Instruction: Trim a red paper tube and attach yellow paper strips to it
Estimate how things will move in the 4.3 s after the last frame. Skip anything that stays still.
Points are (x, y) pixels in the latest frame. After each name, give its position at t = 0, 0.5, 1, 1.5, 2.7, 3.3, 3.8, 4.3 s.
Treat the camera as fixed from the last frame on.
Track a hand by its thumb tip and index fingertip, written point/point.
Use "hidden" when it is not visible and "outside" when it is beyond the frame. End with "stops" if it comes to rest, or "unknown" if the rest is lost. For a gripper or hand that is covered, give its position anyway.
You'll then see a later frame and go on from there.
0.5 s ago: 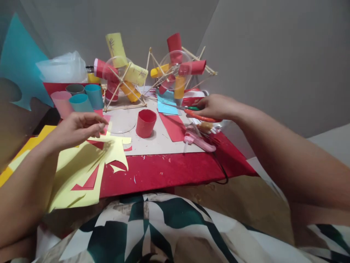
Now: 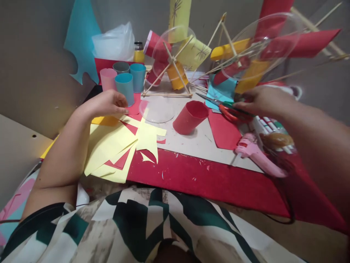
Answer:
pale yellow paper strip: (143, 126) (146, 122) (160, 115) (167, 125) (190, 122) (172, 145) (162, 149) (159, 147)
left hand: (128, 113)/(125, 111) (133, 121)/(127, 121) (149, 119)/(142, 121) (154, 126)/(148, 128) (178, 126)/(178, 124) (193, 134)/(190, 129) (182, 137)/(181, 137) (181, 142)/(181, 140)
right hand: (232, 107)/(239, 103) (194, 139)/(193, 138) (180, 134)/(190, 101) (187, 129)/(183, 126) (210, 131)/(203, 116) (195, 132)/(196, 118) (186, 134)/(193, 133) (187, 138)/(189, 137)

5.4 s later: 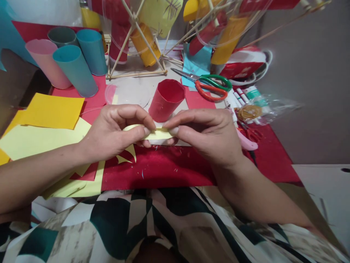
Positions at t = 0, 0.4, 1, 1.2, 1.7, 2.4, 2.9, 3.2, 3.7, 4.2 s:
pale yellow paper strip: (139, 132) (136, 146) (141, 145) (143, 140) (139, 138) (136, 151) (136, 152) (135, 154) stops
left hand: (153, 131)/(154, 131) (160, 130)/(153, 132) (161, 137)/(157, 136) (159, 134)/(156, 132) (149, 136)/(156, 136) (160, 137)/(160, 144) (157, 139)/(155, 145) (158, 140)/(156, 147) (158, 139)/(157, 146) (158, 141)/(155, 150)
right hand: (171, 128)/(165, 130) (170, 134)/(159, 139) (165, 130)/(162, 126) (166, 130)/(163, 129) (163, 134)/(161, 128) (171, 137)/(162, 146) (164, 135)/(159, 129) (155, 142)/(161, 143) (157, 136)/(163, 138) (167, 121)/(170, 146)

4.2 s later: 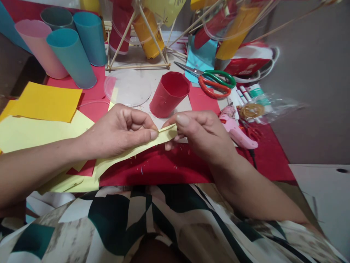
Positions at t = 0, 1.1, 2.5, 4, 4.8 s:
pale yellow paper strip: (134, 151) (139, 142) (152, 139) (147, 145) (150, 143)
left hand: (161, 136)/(157, 146) (160, 134)/(159, 133) (152, 135)/(158, 138) (157, 137)/(153, 148) (150, 142)/(154, 139)
right hand: (172, 115)/(173, 142) (169, 124)/(173, 135) (161, 135)/(163, 138) (158, 138)/(163, 145) (157, 142)/(161, 147)

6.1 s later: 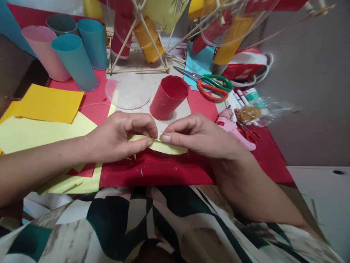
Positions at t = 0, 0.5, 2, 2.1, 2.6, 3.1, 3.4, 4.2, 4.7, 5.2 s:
pale yellow paper strip: (153, 145) (152, 145) (150, 144) (152, 142) (155, 135) (156, 149) (156, 148) (158, 148) (158, 153) (159, 155)
left hand: (150, 143)/(155, 144) (151, 141)/(155, 143) (154, 138)/(150, 146) (153, 134)/(151, 142) (153, 138)/(153, 137) (149, 144)/(152, 148) (149, 143)/(152, 147) (147, 144)/(153, 146) (149, 146)/(156, 149) (151, 150)/(150, 150)
right hand: (158, 141)/(163, 149) (154, 143)/(159, 147) (155, 135)/(164, 148) (160, 126)/(167, 143) (161, 131)/(176, 142) (155, 146)/(160, 153) (154, 148)/(156, 151) (157, 144)/(172, 154) (156, 152)/(162, 155) (158, 152)/(166, 159)

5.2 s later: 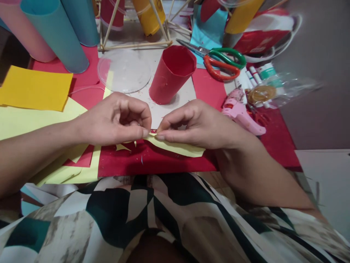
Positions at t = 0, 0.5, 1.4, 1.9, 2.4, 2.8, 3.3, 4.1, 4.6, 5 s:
pale yellow paper strip: (159, 142) (152, 146) (160, 136) (162, 143) (165, 141) (165, 142) (161, 136) (168, 138) (177, 143) (181, 143)
left hand: (150, 136)/(148, 137) (154, 143)/(147, 149) (150, 133)/(148, 132) (150, 137)/(155, 135) (148, 129)/(148, 129) (147, 132)/(149, 134) (150, 127)/(150, 122) (145, 122)/(146, 123) (149, 121)/(148, 119) (144, 120)/(146, 118)
right hand: (158, 139)/(167, 146) (156, 143)/(166, 151) (160, 137)/(171, 143) (152, 139)/(172, 145) (159, 134)/(176, 144) (150, 134)/(176, 141) (156, 130)/(171, 139) (154, 131)/(159, 135) (154, 130)/(168, 134) (156, 127)/(170, 135)

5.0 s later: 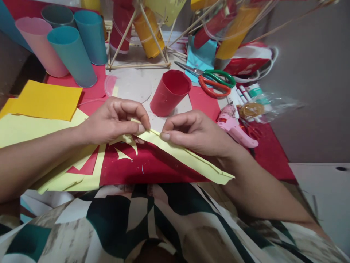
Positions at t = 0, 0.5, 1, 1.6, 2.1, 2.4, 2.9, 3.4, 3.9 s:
pale yellow paper strip: (180, 153) (181, 152) (179, 155) (180, 156) (181, 156) (182, 158) (175, 157) (181, 168) (172, 154)
left hand: (147, 131)/(149, 130) (149, 128)/(149, 118) (154, 139)/(153, 134) (152, 129)/(155, 128) (152, 125)/(156, 132) (154, 128)/(154, 135) (155, 124)/(149, 136) (158, 133)/(149, 143) (160, 125)/(150, 132)
right hand: (158, 138)/(170, 146) (161, 139)/(172, 145) (154, 139)/(166, 144) (159, 135)/(167, 142) (161, 132)/(169, 140) (162, 132)/(171, 140) (157, 134)/(167, 142) (152, 137)/(165, 145) (150, 139)/(162, 143)

